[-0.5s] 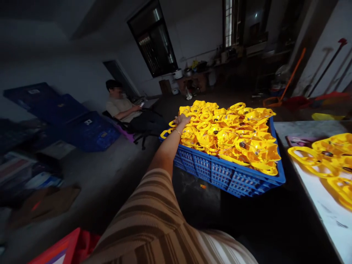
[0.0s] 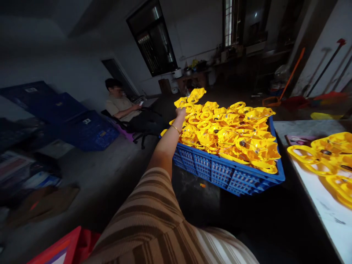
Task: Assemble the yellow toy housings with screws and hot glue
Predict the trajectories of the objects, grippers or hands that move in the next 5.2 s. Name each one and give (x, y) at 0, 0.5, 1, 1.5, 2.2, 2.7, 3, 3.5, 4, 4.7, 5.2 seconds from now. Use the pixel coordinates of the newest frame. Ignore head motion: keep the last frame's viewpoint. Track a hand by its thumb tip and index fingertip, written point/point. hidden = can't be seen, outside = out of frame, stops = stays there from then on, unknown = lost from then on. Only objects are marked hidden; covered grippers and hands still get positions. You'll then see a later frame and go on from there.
yellow toy housing half with handle: (183, 103) outside hidden hidden hidden hidden hidden hidden hidden hidden hidden
yellow toy housing half with handle: (195, 96) outside hidden hidden hidden hidden hidden hidden hidden hidden hidden
left hand: (188, 104)/(187, 105) (343, 180)/(347, 167) unknown

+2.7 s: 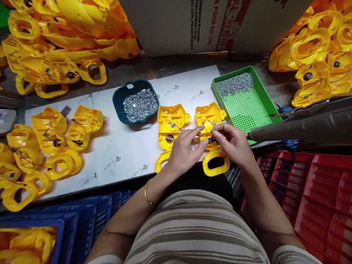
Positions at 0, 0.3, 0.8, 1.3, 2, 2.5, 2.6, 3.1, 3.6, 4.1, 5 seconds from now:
small round speaker with wires: (212, 132) (208, 132) (208, 139) (207, 150) (208, 137) stops
left hand: (206, 140)/(206, 128) (208, 139)/(204, 126) (207, 142)/(202, 132) (199, 130)/(202, 132) (204, 140)/(199, 122) (205, 139)/(204, 119) (205, 140)/(203, 120) (204, 141)/(203, 120) (205, 142)/(201, 119) (204, 143)/(196, 127) (209, 160)/(203, 156)
right hand: (213, 132)/(212, 135) (211, 130)/(209, 128) (209, 146)/(210, 140) (211, 153)/(210, 149) (209, 139)/(209, 135) (211, 140)/(209, 134) (210, 140)/(209, 135) (213, 138)/(209, 135) (211, 138)/(209, 136) (214, 144)/(210, 140) (216, 146)/(214, 144)

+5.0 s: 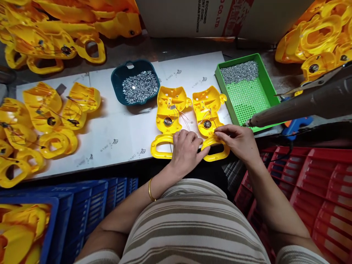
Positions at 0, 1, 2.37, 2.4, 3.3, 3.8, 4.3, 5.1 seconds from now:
yellow toy housing half with handle: (169, 119) (169, 119) (169, 119) (169, 119) (171, 127) stops
small round speaker with wires: (168, 122) (168, 122) (172, 133) (174, 132) (182, 127) (173, 133) (170, 133) (167, 133)
left hand: (208, 147)/(202, 143) (205, 146)/(199, 146) (170, 123)/(172, 127) (169, 124)/(172, 127) (160, 132)/(157, 120) (170, 142)/(160, 122) (170, 141)/(157, 119) (169, 136)/(153, 111)
right hand: (216, 133)/(214, 131) (214, 142)/(211, 135) (179, 137)/(178, 132) (178, 138)/(178, 131) (182, 131)/(185, 125) (174, 134)/(175, 130) (171, 134)/(173, 130) (172, 133)/(173, 133)

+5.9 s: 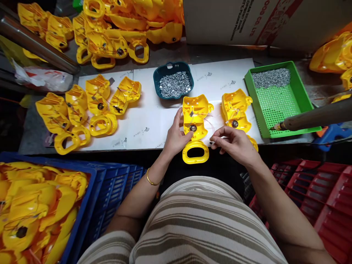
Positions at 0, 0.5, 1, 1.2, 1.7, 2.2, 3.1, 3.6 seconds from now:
left hand: (194, 132)/(181, 107) (193, 142)/(176, 120) (193, 147)/(190, 142) (192, 148)/(190, 143) (194, 147)/(192, 141) (192, 145)/(192, 143) (191, 122)/(193, 108) (189, 126)/(196, 110)
right hand: (209, 138)/(214, 140) (203, 136)/(205, 124) (197, 134)/(194, 124) (196, 134)/(192, 125) (197, 136)/(192, 130) (200, 154)/(191, 143) (205, 121)/(199, 118) (201, 118)/(200, 120)

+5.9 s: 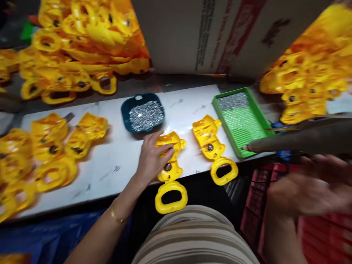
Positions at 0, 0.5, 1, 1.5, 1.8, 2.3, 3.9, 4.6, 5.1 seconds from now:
yellow toy housing half with handle: (170, 166) (171, 165) (178, 167) (178, 167) (178, 168) (180, 169) (177, 172) (168, 167) (168, 167)
gray electric screwdriver: (308, 139) outside outside (346, 98) (344, 96) hidden hidden (324, 123) (327, 128)
left hand: (173, 148)/(175, 146) (174, 148)/(174, 145) (182, 151)/(181, 147) (182, 151)/(182, 148) (182, 151)/(182, 148) (182, 152)/(184, 149) (181, 153)/(183, 149) (215, 140)/(207, 132) (211, 139)/(209, 139)
right hand: (267, 156)/(247, 144) (319, 115)/(293, 106) (297, 103)/(293, 99) (294, 102)/(292, 98) (292, 101)/(287, 101) unknown

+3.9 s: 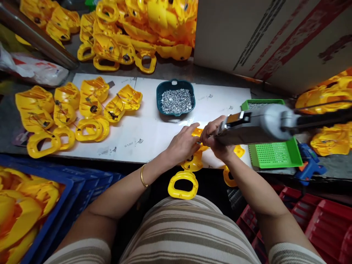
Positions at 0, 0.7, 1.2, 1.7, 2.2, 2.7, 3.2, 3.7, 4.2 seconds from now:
yellow toy housing half with handle: (190, 160) (183, 153) stops
yellow toy housing half with handle: (233, 160) (235, 148) (227, 149) (230, 148) (227, 147) stops
small round speaker with wires: hidden (230, 147) (224, 148) (227, 147) (224, 146) stops
left hand: (197, 143)/(200, 141) (236, 141)/(228, 131) (230, 139)/(227, 138) (231, 133)/(229, 132) (230, 130)/(226, 133) (231, 131)/(227, 134) stops

